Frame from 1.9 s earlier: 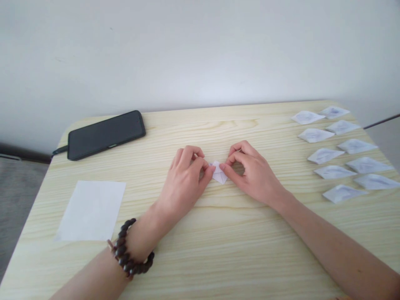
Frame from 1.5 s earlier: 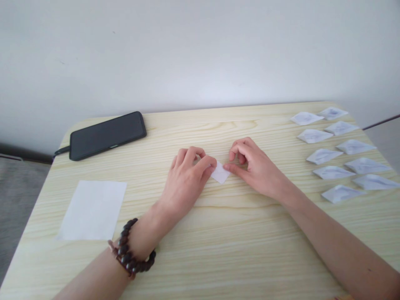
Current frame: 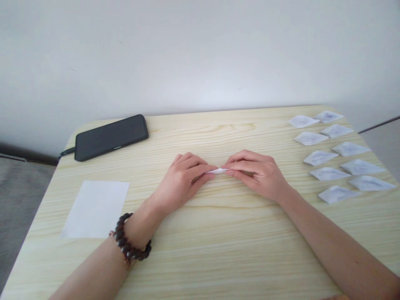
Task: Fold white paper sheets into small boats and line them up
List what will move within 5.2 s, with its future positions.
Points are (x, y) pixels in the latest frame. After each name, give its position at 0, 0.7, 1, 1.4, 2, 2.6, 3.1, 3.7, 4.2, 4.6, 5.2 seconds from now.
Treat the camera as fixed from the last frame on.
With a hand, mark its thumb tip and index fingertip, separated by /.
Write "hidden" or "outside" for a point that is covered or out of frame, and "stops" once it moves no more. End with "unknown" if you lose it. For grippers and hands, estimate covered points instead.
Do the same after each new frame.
folded white paper boat: (218, 171) (217, 174) (216, 179) (215, 177) (212, 179) (213, 177) (211, 175) (219, 170) (217, 165) (215, 167) (222, 169)
left hand: (213, 175)/(217, 171) (212, 174)/(213, 171) (212, 175)/(213, 176) (210, 175)/(213, 175) (204, 181)/(209, 181) (214, 180)/(211, 174) (211, 170)/(212, 173) (216, 170)/(214, 168) (221, 188)/(211, 154) (217, 174)/(215, 156) (217, 175)/(216, 163)
right hand: (229, 173)/(223, 173) (225, 172)/(222, 170) (228, 174)/(220, 177) (228, 173)/(220, 175) (230, 176)/(219, 181) (222, 169)/(224, 173) (222, 176)/(223, 175) (226, 175)/(224, 178) (227, 173)/(225, 177) (227, 170)/(225, 173) (232, 172)/(232, 159)

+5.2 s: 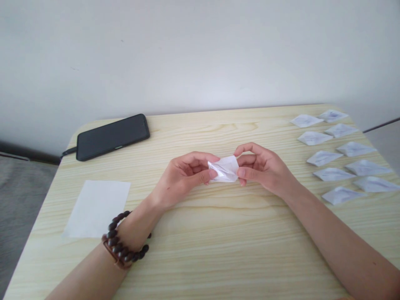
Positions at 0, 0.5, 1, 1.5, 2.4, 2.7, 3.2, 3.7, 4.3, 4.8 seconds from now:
folded white paper boat: (224, 169) (229, 173) (230, 170) (224, 172) (219, 173) (220, 172) (220, 169) (217, 168) (216, 171) (218, 176)
left hand: (219, 175)/(219, 163) (225, 179)/(220, 174) (221, 176)/(220, 175) (222, 178)/(224, 167) (222, 174)/(221, 170) (222, 171)/(217, 166) (224, 174)/(220, 169) (217, 175)/(218, 161) (218, 169)/(214, 173) (213, 173)/(210, 167)
right hand: (235, 172)/(235, 159) (236, 169)/(229, 159) (238, 167)/(232, 155) (233, 168)/(228, 165) (229, 171)/(233, 169) (230, 177)/(231, 167) (232, 168)/(230, 170) (234, 173)/(230, 163) (225, 179)/(227, 159) (229, 177)/(228, 156)

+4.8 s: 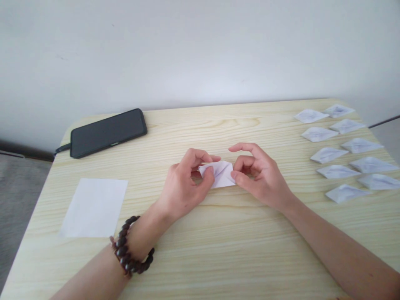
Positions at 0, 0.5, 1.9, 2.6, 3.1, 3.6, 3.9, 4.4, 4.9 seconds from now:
folded white paper boat: (219, 174) (221, 176) (225, 172) (227, 183) (227, 185) (227, 186) (226, 186) (225, 188) (227, 190)
left hand: (214, 171)/(211, 165) (215, 171)/(221, 160) (224, 187)/(224, 151) (225, 186)/(225, 173) (226, 192)/(225, 175) (227, 188)/(226, 178) (226, 189)/(226, 178) (226, 194)/(227, 182) (229, 196)/(230, 183)
right hand: (231, 175)/(230, 153) (231, 179)/(229, 156) (236, 164)/(231, 162) (233, 173)/(232, 175) (233, 176)/(229, 178) (229, 177)/(234, 179) (230, 178)/(231, 179) (226, 182)/(231, 187) (224, 183)/(231, 189)

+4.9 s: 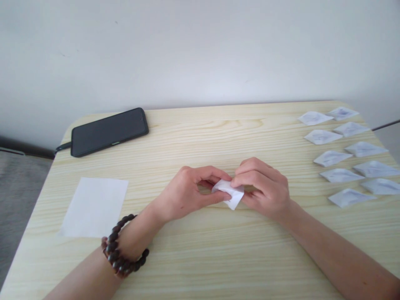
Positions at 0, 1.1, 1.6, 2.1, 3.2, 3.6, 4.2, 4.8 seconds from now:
left hand: (232, 199)/(232, 186) (228, 183)/(230, 176) (229, 190)/(228, 179) (229, 190)/(230, 181) (225, 187)/(227, 182) (226, 186)/(227, 180) (228, 192)/(230, 185) (225, 188)/(226, 187)
right hand: (227, 185)/(234, 192) (236, 179)/(233, 177) (231, 179)/(232, 180) (229, 183)/(232, 187) (240, 186)/(231, 181) (236, 191)/(232, 181) (230, 186)/(231, 189) (236, 192)/(227, 186)

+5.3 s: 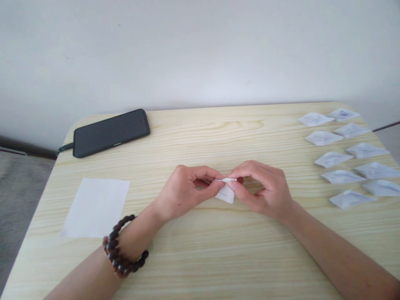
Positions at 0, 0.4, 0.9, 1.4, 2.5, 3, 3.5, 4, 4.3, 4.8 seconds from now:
folded white paper boat: (226, 189) (227, 186) (227, 184) (226, 176) (223, 177) (222, 176) stops
left hand: (227, 185)/(226, 186) (227, 181)/(225, 171) (225, 178)/(226, 181) (225, 172)/(222, 172) (221, 170)/(219, 176) (224, 183)/(224, 173) (215, 177)/(216, 171) (220, 183)/(213, 172) (221, 184)/(219, 174) (222, 189)/(221, 177)
right hand: (230, 184)/(230, 184) (234, 176)/(236, 183) (230, 178)/(230, 181) (224, 184)/(230, 181) (224, 182)/(235, 185) (231, 171)/(228, 170) (228, 173)/(226, 168) (229, 174)/(218, 165) (227, 181)/(219, 164) (233, 175)/(222, 171)

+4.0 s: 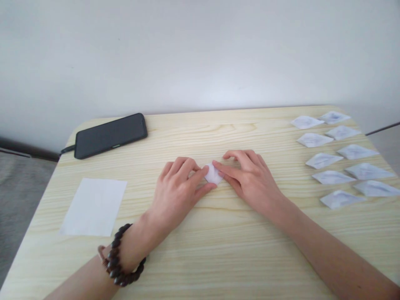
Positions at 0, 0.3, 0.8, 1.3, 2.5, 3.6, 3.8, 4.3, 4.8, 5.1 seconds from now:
left hand: (213, 183)/(207, 173) (214, 185)/(212, 175) (215, 190)/(214, 178) (206, 178)/(212, 173) (207, 173)/(205, 172) (208, 171)/(211, 171) (211, 179)/(212, 174) (213, 185)/(212, 171) (209, 171)/(210, 168) (212, 177)/(210, 176)
right hand: (222, 175)/(212, 167) (220, 182)/(212, 165) (225, 176)/(215, 172) (226, 175)/(217, 175) (220, 168)/(224, 173) (225, 170)/(223, 168) (225, 172)/(223, 171) (224, 172)/(215, 169) (225, 175)/(214, 166) (222, 174)/(219, 175)

